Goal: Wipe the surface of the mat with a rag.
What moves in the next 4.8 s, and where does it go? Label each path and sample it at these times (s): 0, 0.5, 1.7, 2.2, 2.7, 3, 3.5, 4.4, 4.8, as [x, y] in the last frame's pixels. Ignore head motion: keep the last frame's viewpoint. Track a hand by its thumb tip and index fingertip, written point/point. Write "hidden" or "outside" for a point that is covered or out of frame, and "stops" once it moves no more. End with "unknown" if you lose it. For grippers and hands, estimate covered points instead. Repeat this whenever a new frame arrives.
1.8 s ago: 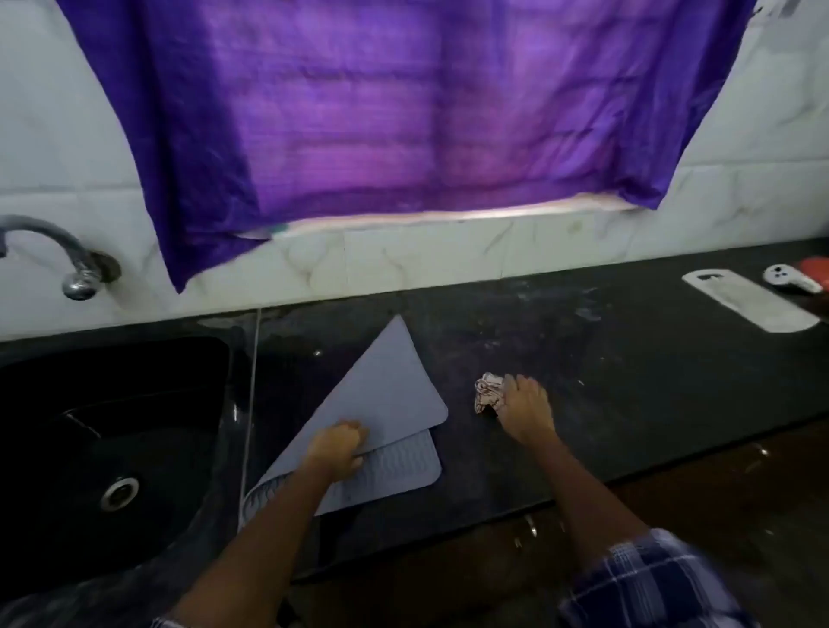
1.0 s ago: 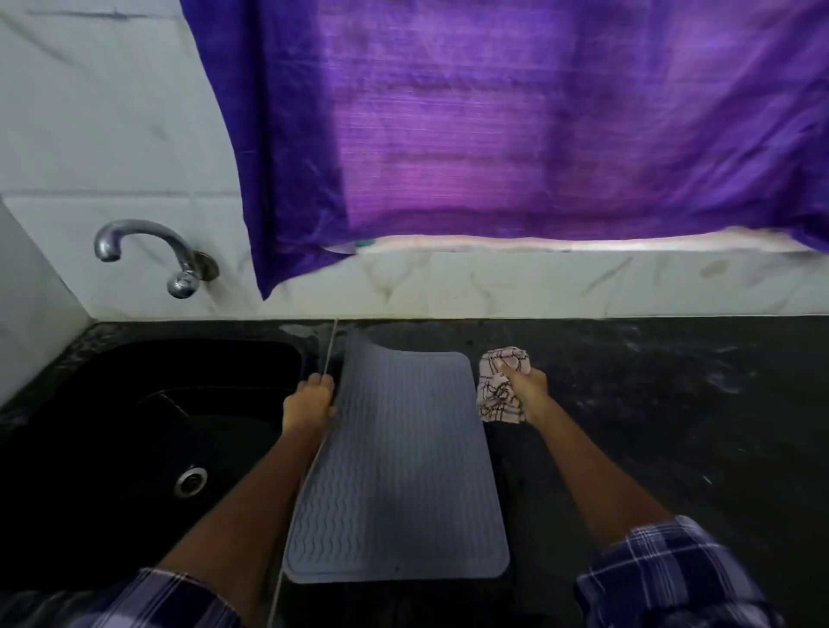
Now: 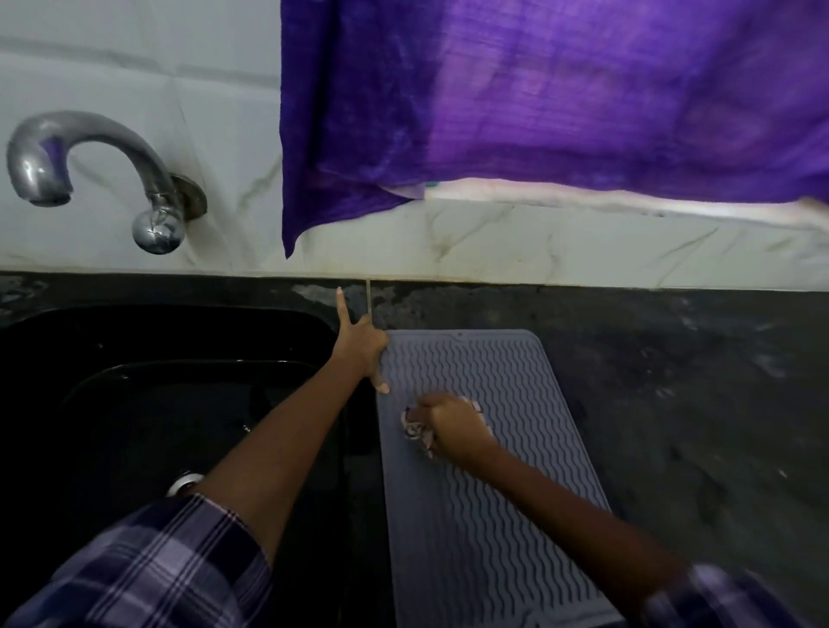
checked cloth rag: [422, 429] [410, 444] [408, 330] [414, 371] [422, 416] [440, 574] outside [477, 480] [427, 373]
left hand: [389, 393]/[379, 342] [369, 341]/[366, 350] [383, 378]/[378, 302] [372, 376]/[373, 376] [379, 402]/[382, 414] [389, 429]/[387, 423] [396, 478]/[384, 454] [394, 419]/[382, 378] [397, 418]/[385, 366]
right hand: [423, 426]/[420, 417] [410, 442]/[402, 432] [412, 337]/[410, 329] [417, 378]/[417, 375] [414, 413]/[421, 407] [445, 578]/[426, 562] outside [487, 483]/[468, 477] [429, 371]/[431, 363]

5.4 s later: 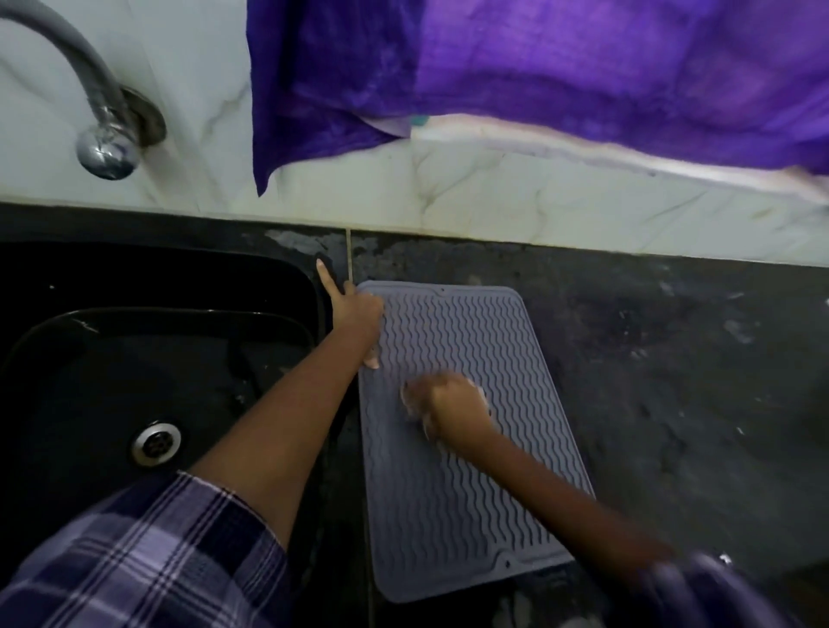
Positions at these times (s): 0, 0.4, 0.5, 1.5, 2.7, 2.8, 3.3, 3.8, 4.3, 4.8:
checked cloth rag: [421, 404] [398, 365] [408, 441] [457, 544] [471, 522] [462, 435] [448, 383] [451, 384] [447, 402] [456, 439]
left hand: [375, 370]/[362, 324] [370, 347]/[367, 313] [377, 362]/[367, 311] [383, 446]/[378, 430] [405, 416]/[396, 335] [411, 386]/[400, 314] [410, 371]/[390, 319] [416, 372]/[396, 304] [416, 374]/[387, 332] [411, 426]/[393, 342]
right hand: [417, 411]/[413, 399] [399, 366]/[398, 354] [406, 440]/[400, 429] [456, 549]/[437, 528] [484, 523]/[468, 508] [470, 435]/[460, 432] [449, 379]/[442, 372] [450, 382]/[444, 372] [452, 397]/[444, 384] [460, 439]/[452, 431]

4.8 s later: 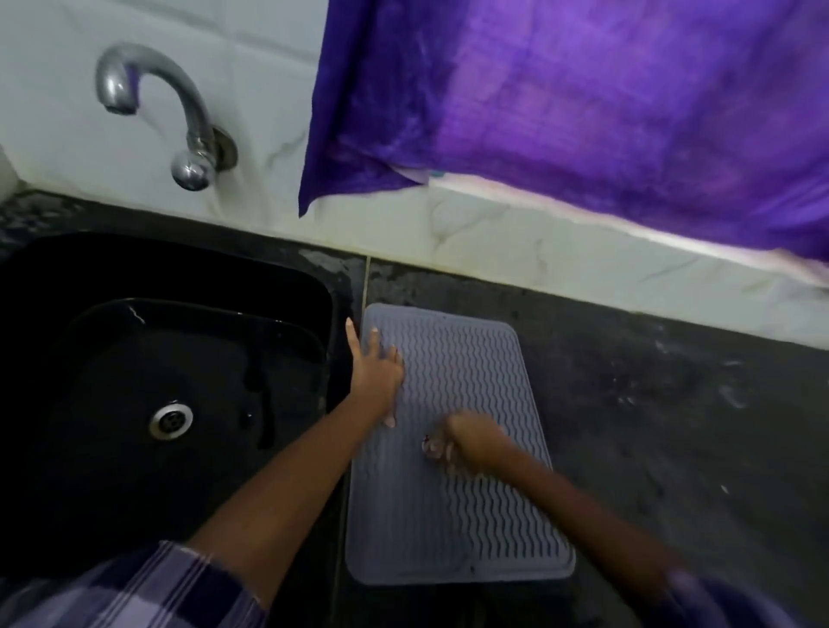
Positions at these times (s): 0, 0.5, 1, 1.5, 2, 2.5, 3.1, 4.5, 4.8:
checked cloth rag: [438, 445] [430, 495] [445, 538] [431, 512] [461, 361] [459, 371] [448, 330] [472, 499] [481, 561]
left hand: [398, 427]/[393, 352] [392, 468]/[378, 387] [378, 483]/[378, 382] [384, 472]/[381, 383] [414, 392]/[417, 322] [422, 351]/[420, 331] [420, 394]/[409, 318] [420, 483]/[418, 398] [421, 482]/[418, 391]
right hand: [441, 445]/[436, 438] [428, 491]/[429, 484] [449, 543]/[455, 546] [431, 516]/[435, 527] [468, 359]/[457, 355] [462, 370]/[464, 365] [449, 322]/[451, 325] [472, 508]/[470, 504] [471, 571]/[467, 554]

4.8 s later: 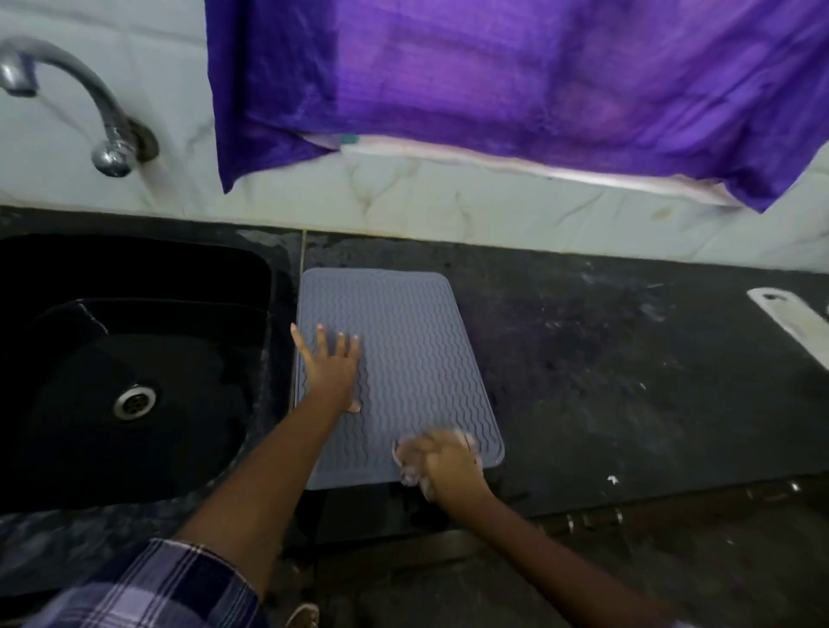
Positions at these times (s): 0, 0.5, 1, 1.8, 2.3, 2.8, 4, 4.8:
checked cloth rag: [417, 464] [394, 271] [391, 271] [402, 367] [413, 412] [427, 482] [424, 312] [416, 370]
left hand: [359, 408]/[349, 332] [354, 308]/[358, 276] [359, 305]/[356, 285] [365, 333]/[351, 286] [375, 389]/[369, 336] [373, 420]/[373, 354] [371, 320]/[371, 290] [382, 373]/[381, 320]
right hand: [408, 472]/[405, 461] [397, 270]/[398, 268] [395, 278]/[397, 273] [397, 375]/[403, 375] [418, 410]/[405, 401] [432, 488]/[417, 471] [418, 309]/[417, 314] [421, 369]/[414, 367]

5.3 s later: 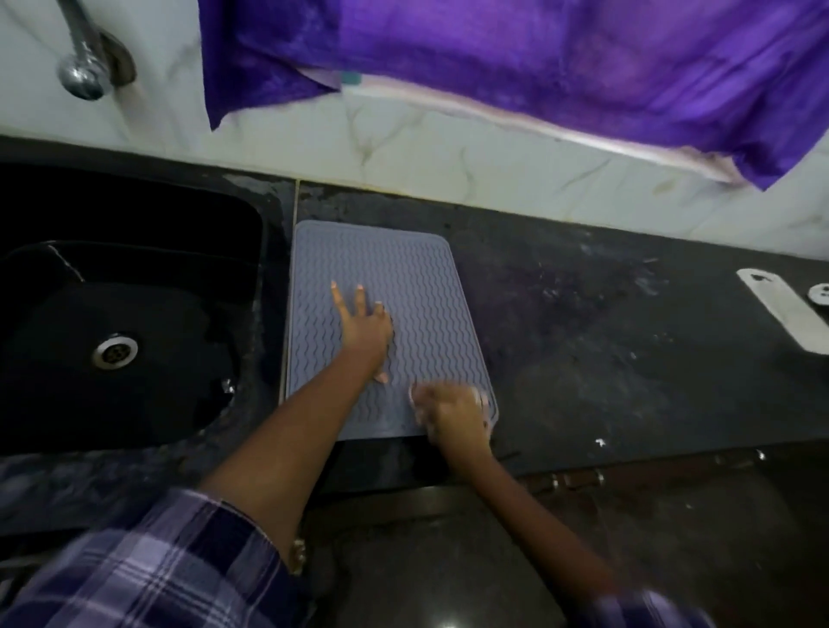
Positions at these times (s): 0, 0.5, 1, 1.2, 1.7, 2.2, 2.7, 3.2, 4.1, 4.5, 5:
grey ribbed silicone mat: [381, 324] [381, 329] [375, 340] [380, 335] [378, 337] [376, 327] [379, 326] [378, 328] [376, 335] stops
checked cloth rag: [430, 408] [450, 379] [411, 247] [419, 277] [440, 326] [435, 381] [448, 424] [478, 404] [453, 282] [459, 296] [460, 329]
left hand: [384, 384]/[378, 307] [387, 357]/[372, 293] [394, 285]/[377, 253] [392, 284]/[377, 247] [392, 295]/[377, 256] [390, 351]/[386, 286] [397, 394]/[394, 315] [413, 341]/[406, 286] [402, 302]/[402, 241] stops
right hand: [426, 413]/[420, 403] [453, 381]/[450, 387] [419, 244]/[419, 243] [425, 269]/[425, 268] [445, 321]/[442, 320] [430, 383]/[434, 378] [454, 429]/[444, 426] [480, 407]/[475, 396] [449, 270]/[453, 279] [454, 293]/[458, 298] [454, 320]/[453, 325]

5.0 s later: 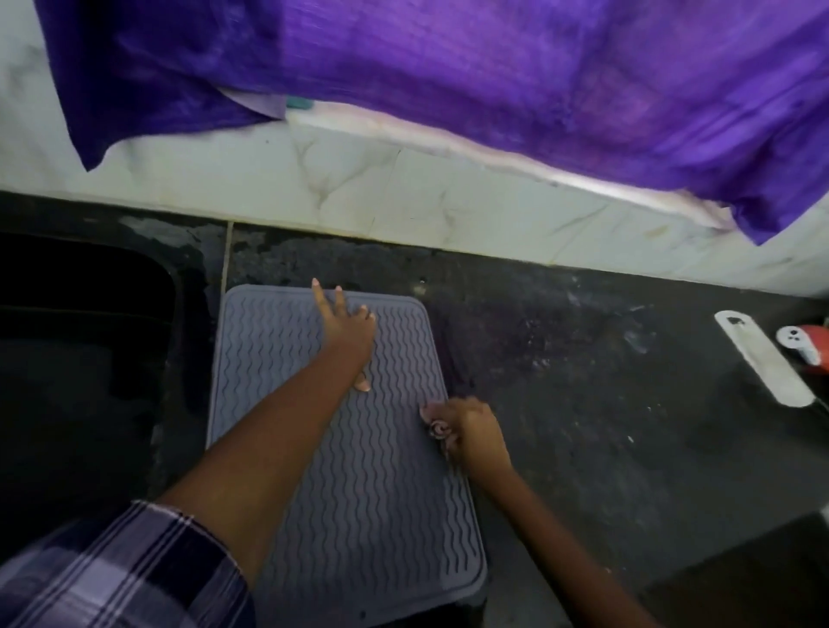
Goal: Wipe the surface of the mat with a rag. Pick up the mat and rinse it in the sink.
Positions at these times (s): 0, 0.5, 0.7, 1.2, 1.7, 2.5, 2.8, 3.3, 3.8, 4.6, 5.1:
checked cloth rag: [440, 429] [401, 430] [430, 395] [452, 503] [471, 559] [479, 579] [433, 591] [543, 478] hidden hidden hidden
left hand: [366, 390]/[366, 304] [367, 398]/[360, 304] [375, 453]/[350, 349] [373, 524]/[372, 402] [372, 537]/[356, 426] [377, 539]/[360, 426] [375, 530]/[364, 417] [332, 386]/[302, 380] [251, 306]/[242, 286] unknown
right hand: [433, 423]/[432, 424] [404, 428]/[395, 421] [432, 384]/[419, 387] [450, 501]/[458, 502] [471, 564]/[469, 547] [485, 604]/[471, 570] outside/[412, 610] [488, 431]/[507, 388] [415, 299]/[418, 291] unknown

